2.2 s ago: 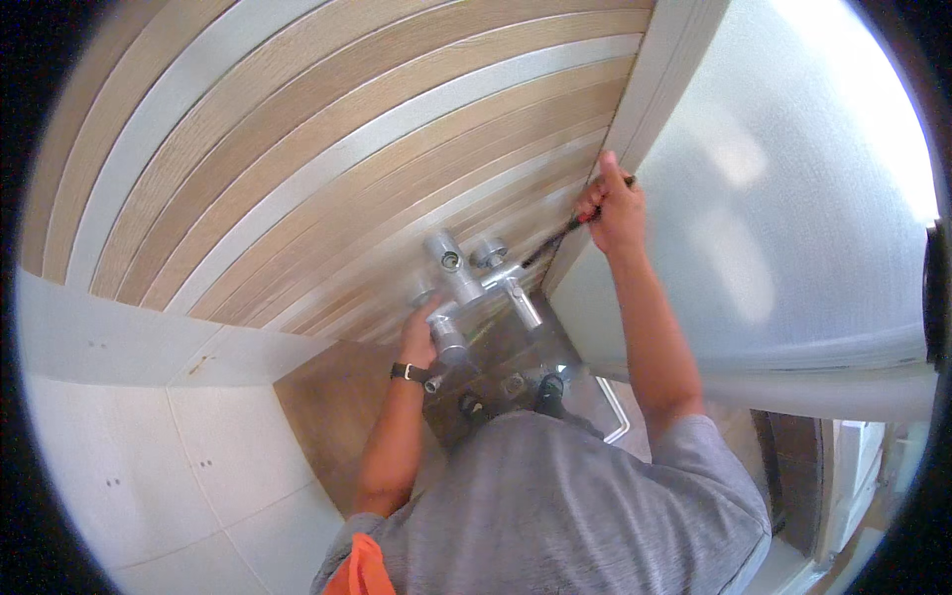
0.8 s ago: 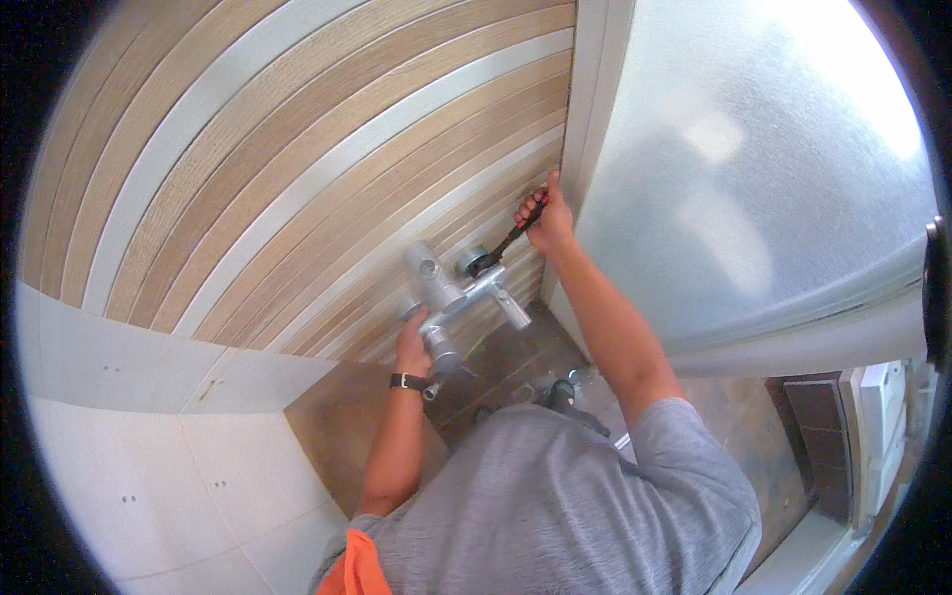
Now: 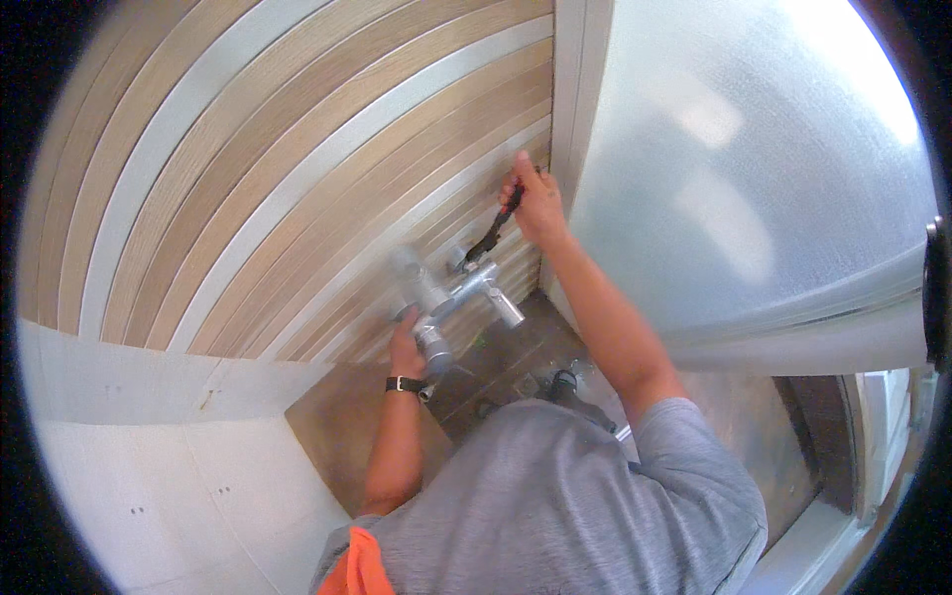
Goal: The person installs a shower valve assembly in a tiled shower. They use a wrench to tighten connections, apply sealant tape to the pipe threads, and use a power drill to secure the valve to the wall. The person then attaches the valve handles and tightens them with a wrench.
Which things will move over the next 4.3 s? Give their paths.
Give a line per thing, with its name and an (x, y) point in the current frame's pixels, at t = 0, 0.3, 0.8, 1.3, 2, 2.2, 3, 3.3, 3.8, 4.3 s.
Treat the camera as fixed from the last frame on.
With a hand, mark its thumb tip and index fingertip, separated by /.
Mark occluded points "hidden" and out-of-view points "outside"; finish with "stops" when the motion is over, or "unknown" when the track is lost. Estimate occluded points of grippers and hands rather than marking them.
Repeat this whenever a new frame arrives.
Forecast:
black adjustable wrench: (501, 220) (506, 230) (486, 240) (439, 269) (347, 330) (379, 318) (389, 346) (310, 414) (509, 221) (497, 234)
chrome shower mixer with hose: (457, 299) (455, 302) (463, 302) (439, 313) (453, 308) (449, 310) (464, 303) (470, 302) (463, 301) (459, 301)
left hand: (413, 309)/(422, 308) (413, 312)/(423, 312) (417, 309)/(427, 308) (395, 318)/(406, 316) (442, 316)/(439, 306) (443, 316)/(441, 304) (441, 316)/(444, 314) (430, 309)/(434, 309) (423, 306)/(425, 308) (412, 315)/(413, 313)
right hand: (519, 154)/(514, 183) (554, 157)/(541, 185) (486, 188)/(490, 213) (400, 247)/(410, 245) (334, 293)/(354, 300) (360, 278)/(377, 291) (353, 386)/(349, 376) (295, 425)/(305, 409) (540, 152)/(541, 182) (524, 163)/(524, 187)

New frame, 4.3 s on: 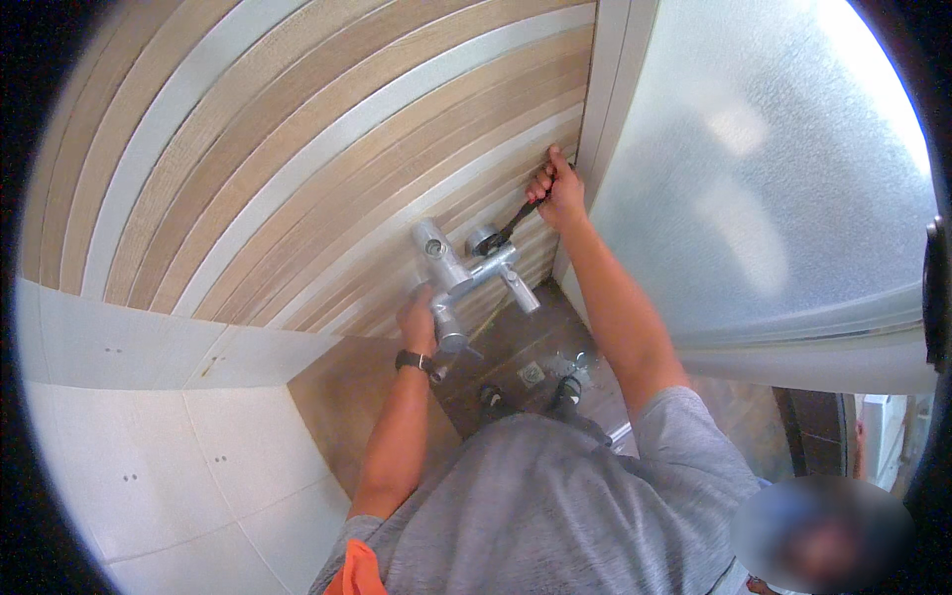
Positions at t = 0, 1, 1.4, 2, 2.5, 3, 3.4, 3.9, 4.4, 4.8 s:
black adjustable wrench: (521, 216) (388, 269) (397, 289) (400, 315) (308, 400) (528, 190) (518, 214) (460, 240) (525, 210) (524, 220)
left hand: (426, 290)/(427, 288) (461, 306)/(455, 295) (464, 300)/(457, 285) (469, 302)/(462, 295) (451, 287)/(456, 287) (432, 286)/(436, 288) (422, 290)/(429, 290) (431, 288)/(441, 292) stops
right hand: (554, 146)/(551, 170) (445, 203)/(434, 234) (389, 243)/(405, 267) (364, 342)/(364, 334) (311, 401)/(312, 387) (576, 111)/(571, 140) (552, 142)/(548, 168) (447, 191)/(454, 216) (567, 131)/(555, 163) (573, 154)/(560, 181)

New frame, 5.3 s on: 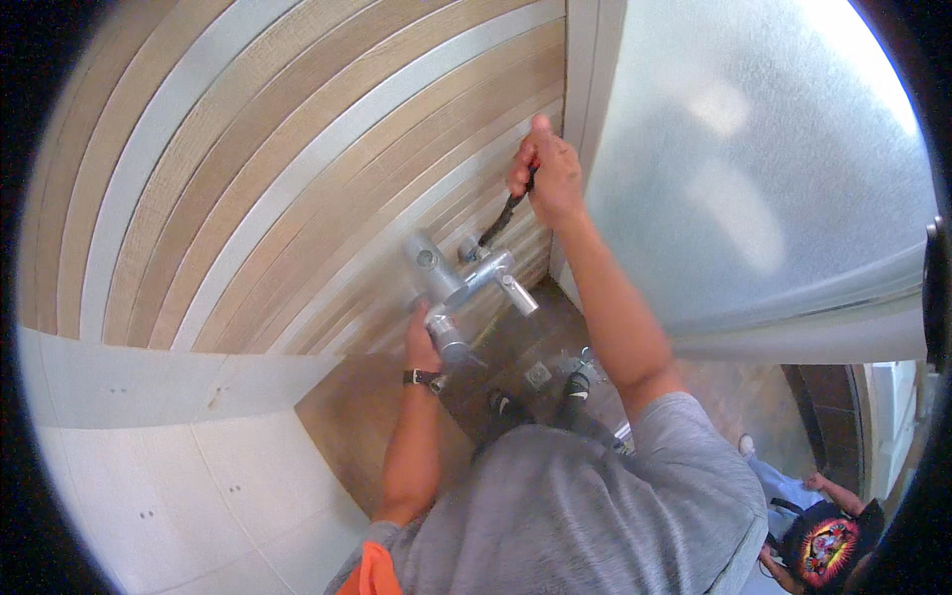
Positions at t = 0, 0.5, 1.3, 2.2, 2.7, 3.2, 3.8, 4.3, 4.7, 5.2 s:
black adjustable wrench: (509, 208) (499, 226) (530, 278) (556, 279) (546, 280) (534, 301) (536, 299) (534, 301) stops
left hand: (420, 300)/(437, 301) (419, 300)/(433, 299) (420, 301)/(433, 302) (429, 298)/(430, 303) (426, 300)/(433, 304) (432, 303)/(432, 310) (415, 306)/(424, 304) (418, 306)/(426, 307) (412, 308)/(419, 306) (433, 302)/(435, 298)
right hand: (533, 122)/(525, 164) (515, 152)/(508, 186) (488, 248)/(501, 260) (491, 255)/(495, 257) (487, 257)/(499, 262) (490, 262)/(494, 272) (486, 264)/(497, 273) (482, 261)/(496, 269) (482, 257)/(489, 264) (493, 265)/(498, 275)

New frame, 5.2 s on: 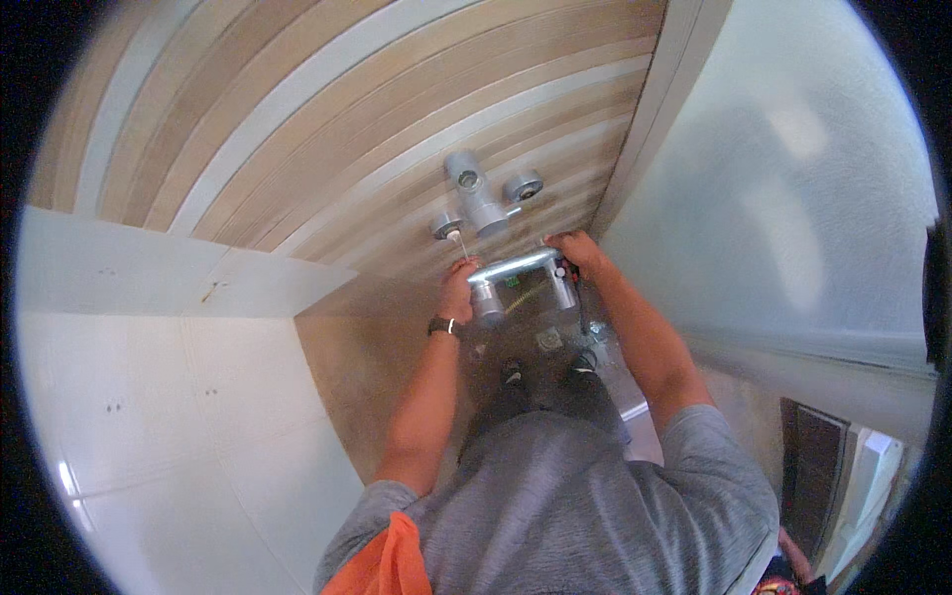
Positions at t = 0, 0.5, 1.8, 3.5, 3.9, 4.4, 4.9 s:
black adjustable wrench: (579, 292) (575, 324) (615, 358) (647, 461) (617, 465) (608, 471) (582, 476)
chrome shower mixer with hose: (516, 265) (520, 290) (527, 283) (532, 285) (531, 283) (536, 295) (585, 349)
left hand: (472, 261)/(476, 258) (491, 282)/(495, 293) (498, 272)/(501, 279) (485, 274)/(497, 277) (496, 267)/(509, 274) (523, 286)/(532, 293) (571, 325)/(577, 337)
right hand: (545, 236)/(549, 249) (545, 270)/(550, 278) (606, 348)/(612, 339) (653, 456)/(661, 452) (626, 471)/(637, 466) (613, 482)/(620, 477) (595, 472)/(600, 471)

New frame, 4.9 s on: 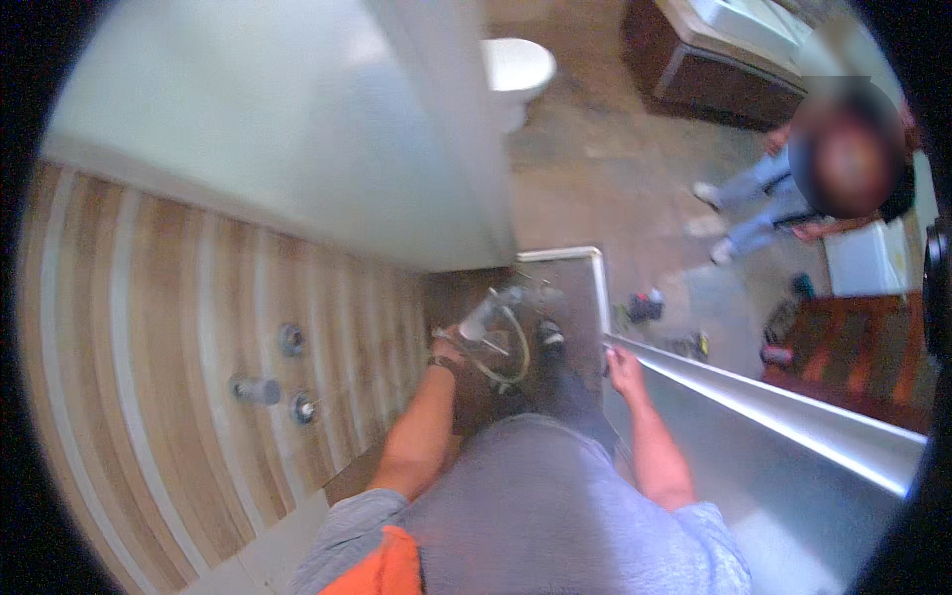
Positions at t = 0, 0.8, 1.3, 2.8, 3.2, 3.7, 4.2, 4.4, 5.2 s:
black adjustable wrench: (607, 361) (572, 359) (565, 356) (598, 338) (573, 332) (553, 320) (545, 315) (539, 314) hidden
chrome shower mixer with hose: (482, 314) (549, 265) (578, 254) (678, 252) (695, 246) (695, 246) hidden hidden hidden
small metal hex key: hidden hidden hidden (657, 195) (666, 217) (545, 300) (413, 375) (422, 359) (339, 335)
left hand: (452, 319)/(467, 317) (522, 272)/(527, 272) (551, 252)/(561, 255) (666, 223)/(663, 231) (657, 207)/(669, 227) (544, 291)/(538, 297) (409, 369)/(407, 375) (419, 360)/(419, 365) (333, 361)/(340, 355)
right hand: (606, 347)/(611, 341) (582, 365)/(581, 358) (568, 364)/(572, 357) (611, 321)/(611, 324) (601, 314)/(602, 317) (571, 304)/(574, 309) (547, 308)/(553, 310) (551, 314)/(559, 313) (332, 353)/(331, 343)

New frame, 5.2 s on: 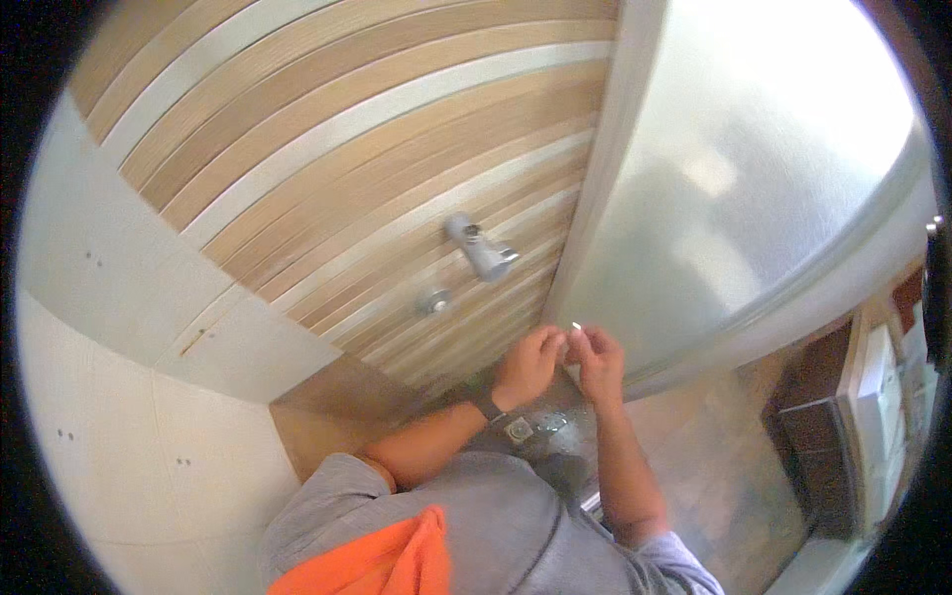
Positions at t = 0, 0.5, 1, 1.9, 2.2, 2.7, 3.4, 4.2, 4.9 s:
small metal hex key: (576, 327) (505, 327) (512, 337) (462, 204) (474, 196) (469, 201) (465, 208) hidden hidden
left hand: (558, 338)/(560, 340) (495, 324)/(494, 328) (505, 334)/(498, 335) (445, 235)/(430, 236) (461, 214)/(440, 220) (454, 230)/(436, 235) (460, 235)/(440, 240) (433, 219)/(423, 217) (451, 215)/(432, 201)
right hand: (574, 334)/(572, 325) (507, 328)/(507, 323) (516, 337)/(515, 331) (467, 233)/(470, 230) (482, 224)/(485, 227) (476, 228)/(473, 232) (470, 235)/(471, 225) (498, 364)/(494, 359) (494, 355)/(493, 351)

